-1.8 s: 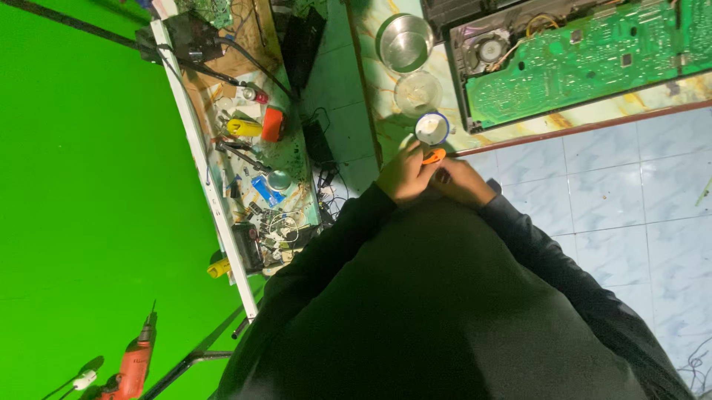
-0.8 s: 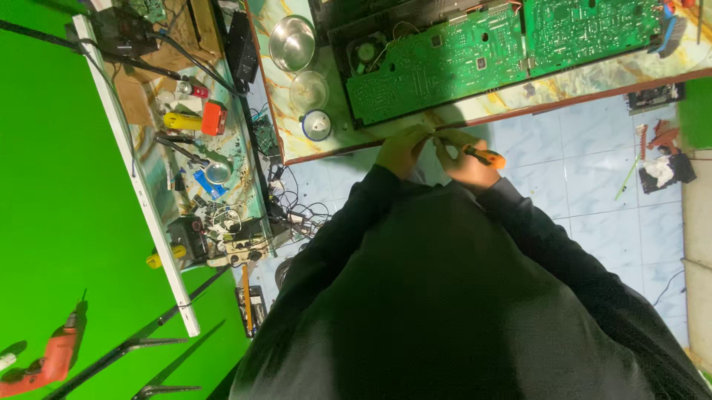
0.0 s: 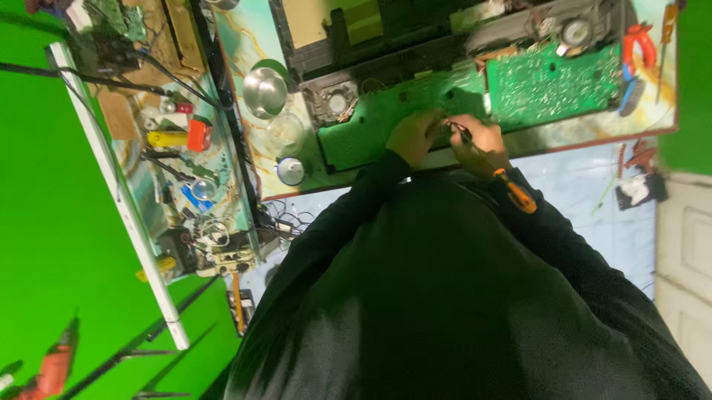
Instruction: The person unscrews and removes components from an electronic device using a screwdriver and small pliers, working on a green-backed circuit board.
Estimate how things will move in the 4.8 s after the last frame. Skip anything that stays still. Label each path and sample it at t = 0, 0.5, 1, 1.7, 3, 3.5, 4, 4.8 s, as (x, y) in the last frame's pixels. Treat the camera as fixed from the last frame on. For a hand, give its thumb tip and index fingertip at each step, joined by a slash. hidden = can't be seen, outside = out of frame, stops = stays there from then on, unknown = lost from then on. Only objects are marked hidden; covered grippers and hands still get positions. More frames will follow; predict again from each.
orange and black screwdriver: (504, 180) (536, 145) (534, 149) (533, 145) (493, 115) (500, 106) (502, 106) (495, 79)
left hand: (440, 125)/(441, 113) (453, 113)/(446, 104) (456, 109)/(448, 109) (453, 110)/(444, 109) (518, 109)/(513, 88) (505, 109)/(503, 80) (507, 113)/(504, 84) (487, 96)/(490, 76)
right hand: (456, 133)/(455, 123) (467, 114)/(469, 104) (468, 113)/(470, 105) (465, 113)/(467, 106) (460, 114)/(457, 107) (463, 104)/(456, 104) (469, 105)/(469, 91) (501, 83)/(513, 59)

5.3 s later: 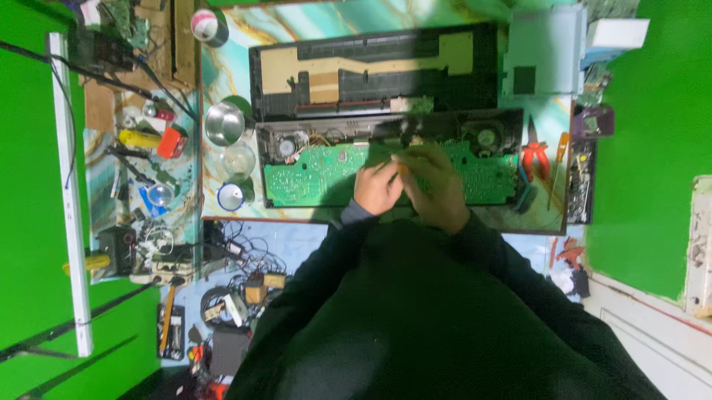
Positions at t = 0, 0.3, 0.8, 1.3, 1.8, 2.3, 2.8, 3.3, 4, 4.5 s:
orange and black screwdriver: (396, 160) (398, 176) (409, 178) (404, 182) (401, 186) (404, 172) (404, 173) (402, 166) stops
left hand: (403, 173)/(402, 162) (403, 177)/(406, 168) (405, 183)/(413, 175) (407, 186)/(404, 174) (406, 191)/(412, 180) (404, 176)/(407, 170) (409, 179)/(412, 169) (407, 175)/(406, 169) (405, 179)/(409, 169) (403, 175)/(403, 164)
right hand: (403, 177)/(401, 158) (400, 177)/(398, 166) (405, 180)/(405, 165) (404, 185)/(394, 168) (396, 188)/(394, 178) (399, 172)/(393, 159) (409, 172)/(398, 156) (409, 174)/(401, 162) stops

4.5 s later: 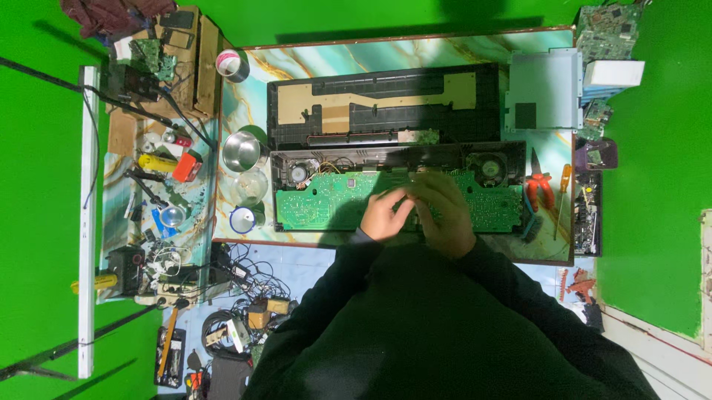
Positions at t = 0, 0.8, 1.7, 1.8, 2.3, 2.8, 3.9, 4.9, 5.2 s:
orange and black screwdriver: (409, 196) (411, 200) (409, 200) (410, 205) (407, 204) (414, 202) (415, 203) (391, 197) (393, 205)

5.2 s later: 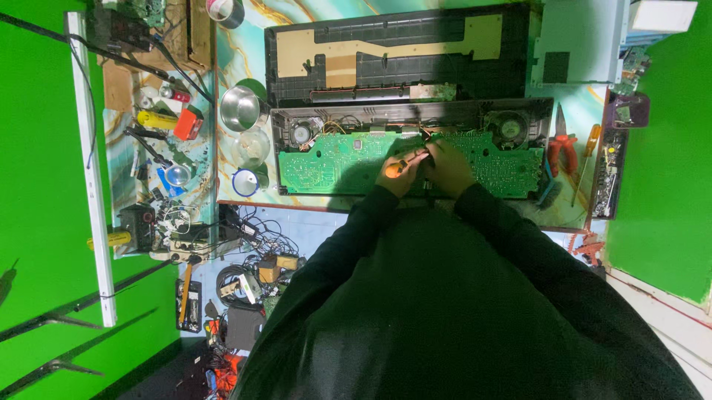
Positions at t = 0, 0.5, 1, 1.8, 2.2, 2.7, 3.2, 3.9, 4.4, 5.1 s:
orange and black screwdriver: (400, 167) (398, 166) (407, 106) (406, 187) (324, 192) (243, 210) (225, 180) (256, 131) (252, 131) (250, 124)
small white cup with blue rim: (245, 182) (245, 182) (245, 182) (245, 182) (245, 182) (245, 182) (245, 182) (261, 164) stops
left hand: (417, 162)/(425, 157) (413, 163)/(424, 153) (412, 152)/(413, 153) (396, 170)/(395, 177) (342, 185)/(351, 202) (247, 225)/(264, 216) (232, 202)/(249, 194) (245, 182)/(260, 180) (238, 178)/(254, 177) (241, 175)/(257, 173)
right hand: (424, 160)/(426, 150) (426, 156)/(429, 151) (424, 163)/(429, 159) (411, 170)/(410, 166) (356, 185)/(357, 177) (267, 216)/(267, 209) (248, 195)/(246, 188) (260, 179)/(266, 175) (257, 174)/(262, 170) (262, 171)/(264, 164)

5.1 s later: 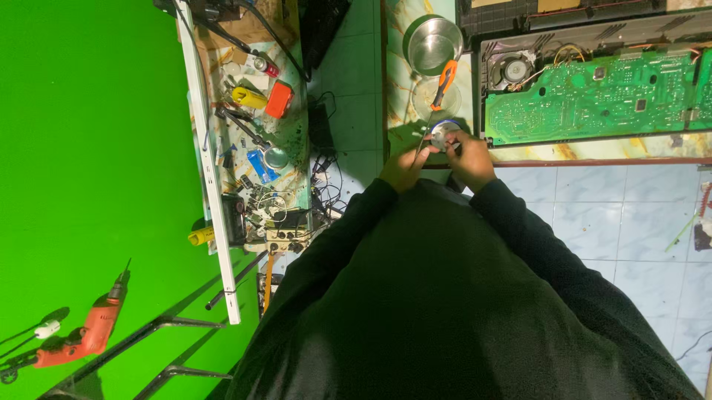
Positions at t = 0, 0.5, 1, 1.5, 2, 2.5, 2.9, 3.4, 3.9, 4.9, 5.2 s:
orange and black screwdriver: (442, 91) (481, 111) (542, 176) (598, 225) (609, 215) (601, 183) (616, 165) (614, 158) (622, 156) (621, 158) (621, 152)
small white cup with blue rim: (445, 134) (462, 146) stops
left hand: (426, 151)/(435, 150) (440, 162)/(438, 162) (473, 171)/(477, 157) (549, 165)/(558, 144) (546, 160)/(548, 131) (535, 151)/(520, 114) (536, 128)/(513, 103) (539, 125)/(522, 98) (539, 121)/(526, 95) (589, 160)/(598, 108) (582, 168)/(604, 118)
right hand: (447, 145)/(449, 137) (449, 164)/(455, 152) (494, 174)/(496, 169) (570, 182)/(575, 167) (588, 173)/(589, 166) (606, 136)/(613, 132) (619, 122)/(633, 115) (624, 115)/(633, 110) (634, 117)/(642, 108) (629, 115)/(642, 105) (629, 106)/(640, 100)

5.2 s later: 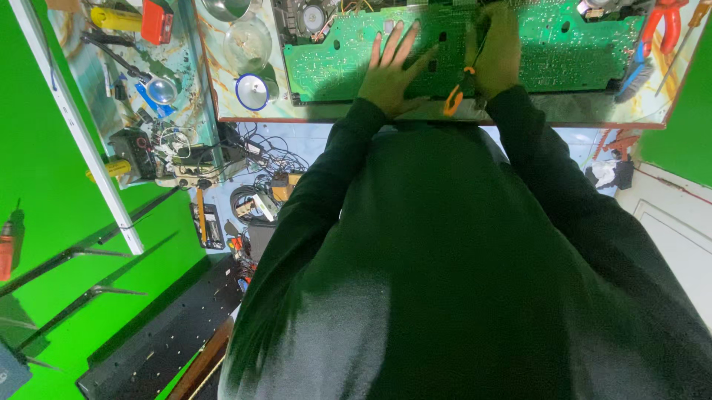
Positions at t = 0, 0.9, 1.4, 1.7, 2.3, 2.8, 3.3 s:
orange and black screwdriver: (461, 88) (445, 79) (455, 86) (459, 100) (454, 111) (463, 115) (507, 156)
left hand: (427, 106)/(436, 45) (421, 94)/(432, 80) (426, 96)/(437, 80) (445, 88)/(451, 58) (443, 87)/(449, 69) (449, 85)/(454, 49) (463, 67)/(488, 36)
right hand: (470, 28)/(483, 19) (464, 29)/(473, 18) (473, 31)/(476, 18) (479, 48)/(479, 43) (471, 70)/(474, 61) (481, 69)/(484, 61) (470, 89)/(474, 83)

